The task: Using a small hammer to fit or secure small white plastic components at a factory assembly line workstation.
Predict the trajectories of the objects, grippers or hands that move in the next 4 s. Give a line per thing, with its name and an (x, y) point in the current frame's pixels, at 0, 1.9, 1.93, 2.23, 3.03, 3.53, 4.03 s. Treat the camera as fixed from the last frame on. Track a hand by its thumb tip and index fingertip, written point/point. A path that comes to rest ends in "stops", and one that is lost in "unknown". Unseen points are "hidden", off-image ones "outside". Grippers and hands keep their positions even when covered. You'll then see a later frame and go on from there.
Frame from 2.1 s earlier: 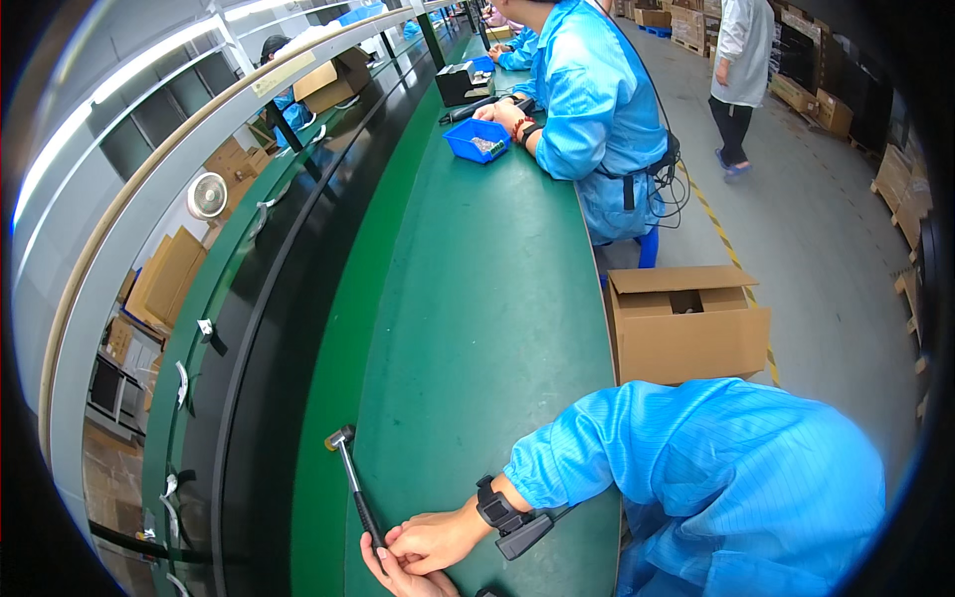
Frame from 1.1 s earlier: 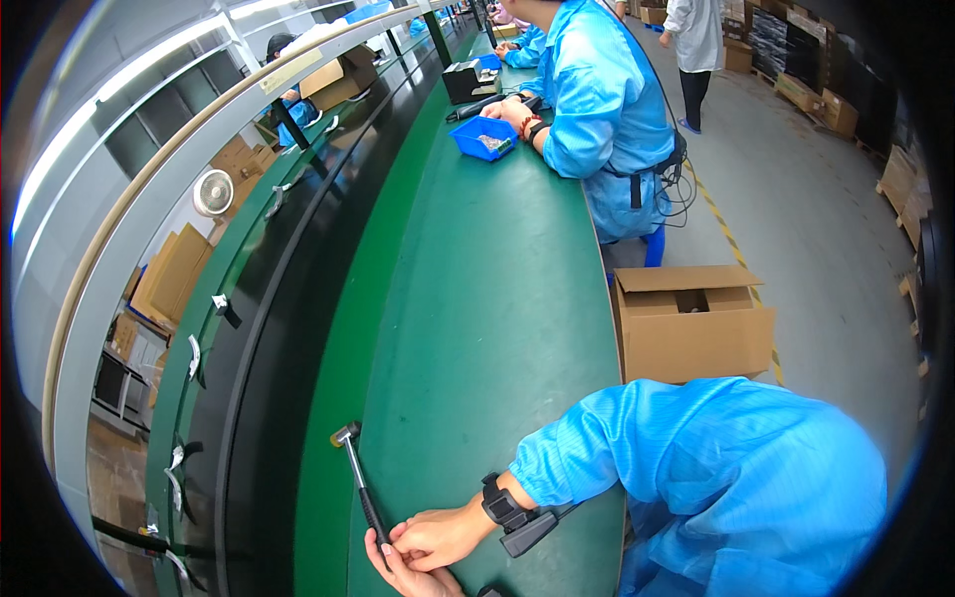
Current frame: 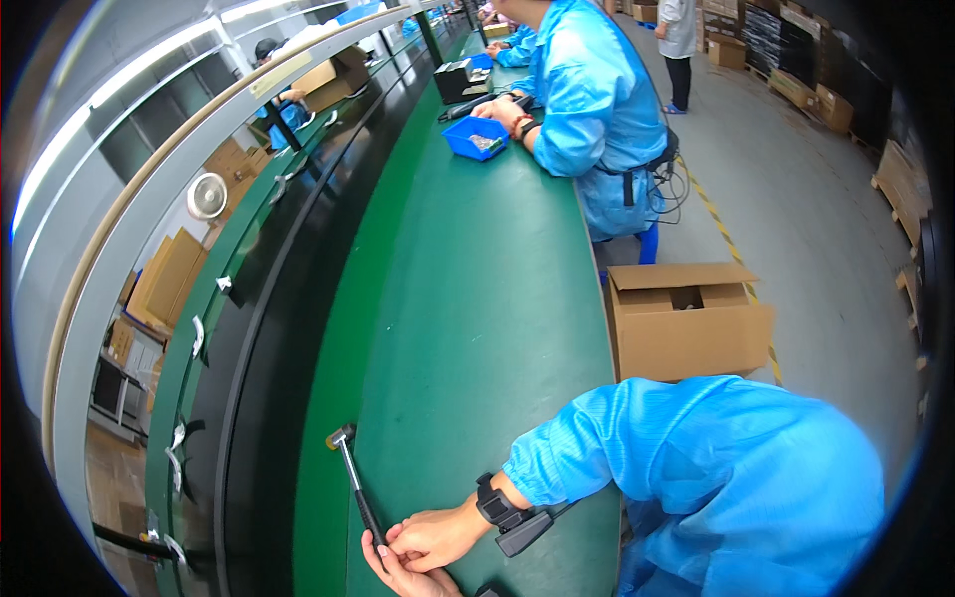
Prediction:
small hammer with black handle: (357, 488) (353, 499) (353, 500) (354, 486) hidden hidden (356, 452)
nearly empty cardboard box: (688, 322) (694, 318) (693, 318) (694, 321) (803, 435) (779, 568) hidden
left hand: (383, 547)/(373, 530) (367, 559)/(356, 542) (368, 558)/(357, 540) (371, 550)/(358, 531) (319, 463)/(313, 452) (337, 478)/(321, 462) (368, 504)/(351, 491)
right hand: (409, 566)/(415, 559) (691, 360)/(696, 350) (690, 359)/(695, 349) (698, 350)/(701, 337) (808, 493)/(812, 493) (781, 573)/(779, 578) (785, 466)/(783, 473)

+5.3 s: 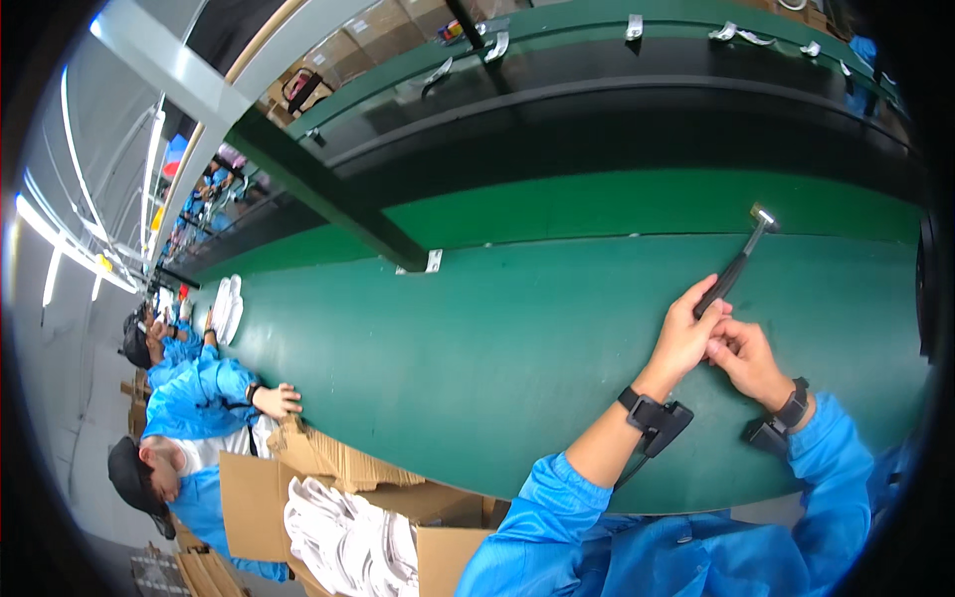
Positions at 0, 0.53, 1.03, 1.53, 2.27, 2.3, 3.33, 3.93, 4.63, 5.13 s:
small hammer with black handle: (739, 261) (745, 262) (755, 262) (767, 251) (753, 283) (753, 284) (753, 292) stops
left hand: (718, 302)/(713, 277) (704, 312)/(703, 292) (704, 298)/(708, 287) (719, 271)/(715, 288) (697, 287)/(702, 281) stops
right hand: (708, 346)/(703, 343) (696, 358)/(693, 349) (675, 349)/(678, 342) (684, 321)/(688, 313) (669, 340)/(671, 322) (667, 339)/(667, 320) (669, 341)/(674, 327) stops

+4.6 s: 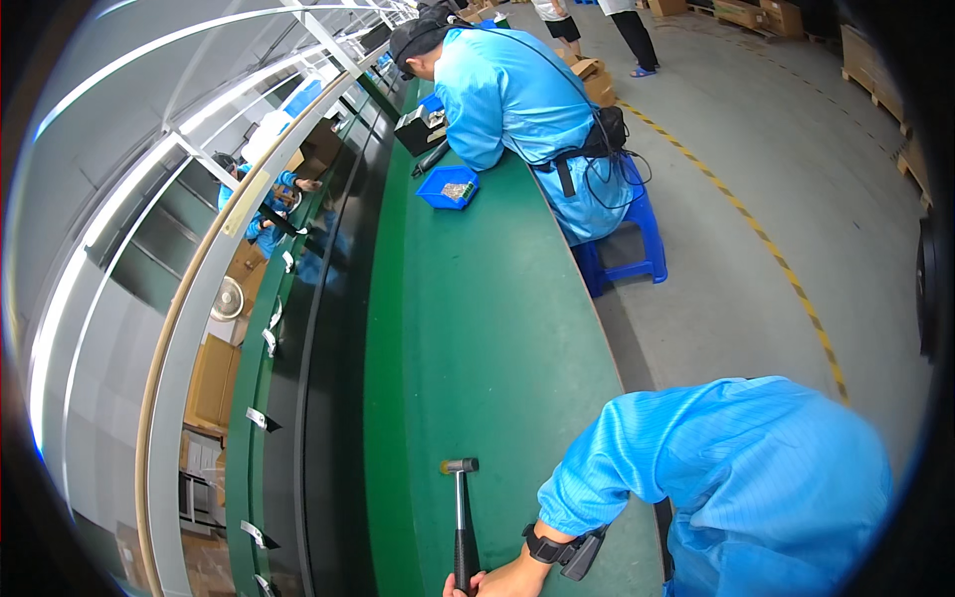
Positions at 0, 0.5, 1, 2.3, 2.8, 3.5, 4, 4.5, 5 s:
small hammer with black handle: (463, 528) (465, 527) (463, 528) hidden hidden (459, 523) (481, 517) (505, 448) (492, 426)
right hand: outside outside outside outside outside outside outside (517, 583)/(503, 583) (514, 571)/(496, 578)

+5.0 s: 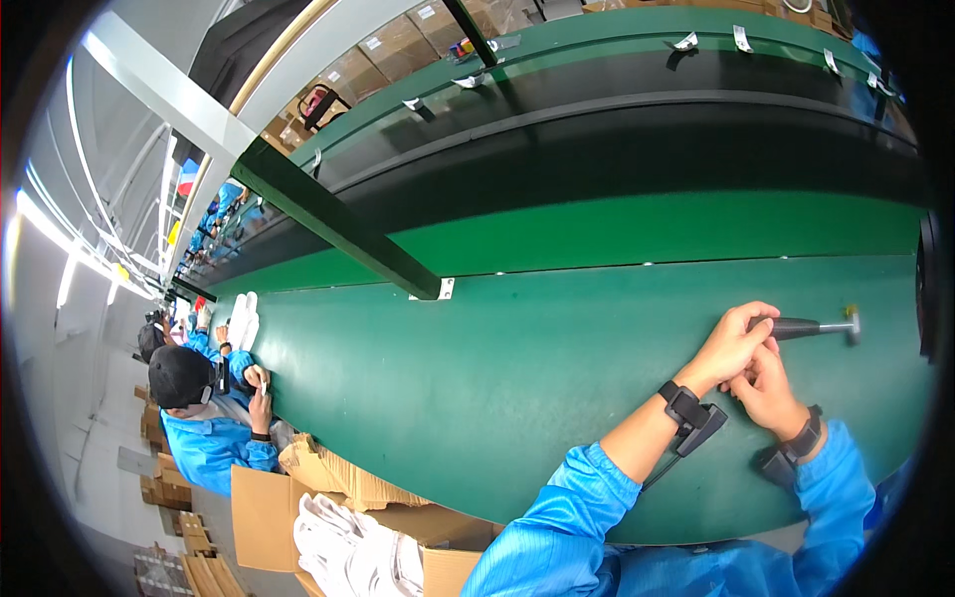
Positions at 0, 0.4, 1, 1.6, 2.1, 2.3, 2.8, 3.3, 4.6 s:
small hammer with black handle: (806, 327) (806, 326) (801, 319) (773, 304) (773, 304) (773, 304) (773, 304) hidden hidden
cardboard box full of white plastic parts: (358, 545) (358, 545) (358, 545) (358, 545) (361, 562) (371, 549) outside outside outside
left hand: (767, 320)/(775, 314) (767, 319)/(775, 313) (760, 314)/(763, 303) (480, 522)/(458, 507) (451, 579)/(431, 586) (466, 587)/(444, 589) unknown
right hand: (732, 375)/(727, 354) (731, 374)/(727, 353) (732, 368)/(725, 355) (725, 363)/(720, 361) (765, 407)/(761, 401) unknown

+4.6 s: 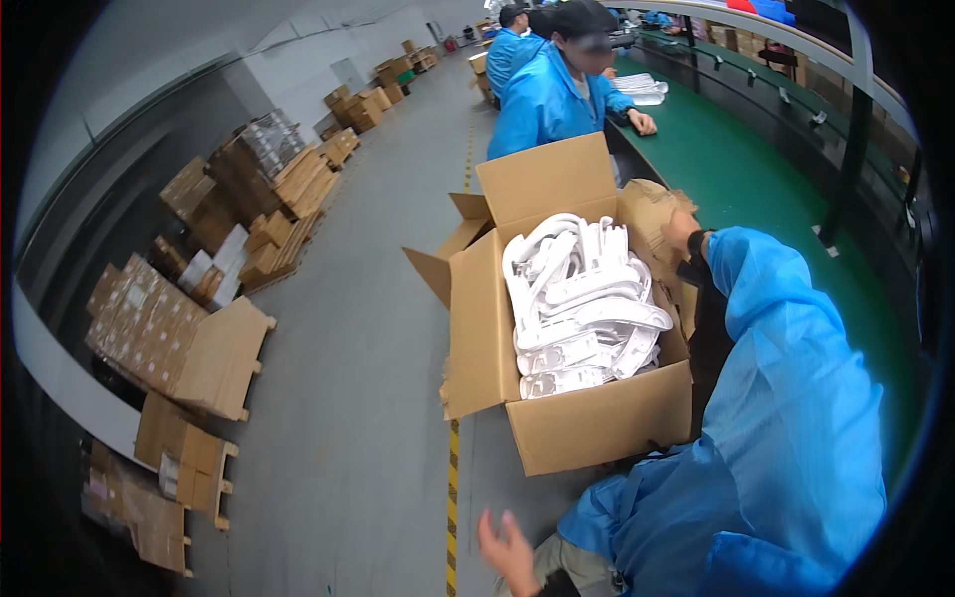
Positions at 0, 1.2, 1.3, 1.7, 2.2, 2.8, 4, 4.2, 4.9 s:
cardboard box full of white plastic parts: (579, 313) (551, 314) (545, 324) (534, 344) (537, 514) (540, 507) (607, 485) stops
left hand: (514, 515)/(494, 509) (556, 411)/(536, 416) (559, 416)/(536, 426) (614, 400)/(599, 433) (650, 451)/(658, 482) (628, 420)/(644, 446) (841, 238)/(844, 261) (845, 220)/(851, 240) (874, 187)/(885, 195)
right hand: (670, 223)/(678, 218) (610, 233)/(606, 238) (589, 232)/(590, 236) (511, 260)/(505, 265) (474, 464)/(468, 466) (487, 342)/(475, 343) (682, 401)/(676, 410) (748, 412)/(742, 426) (912, 199)/(914, 196)

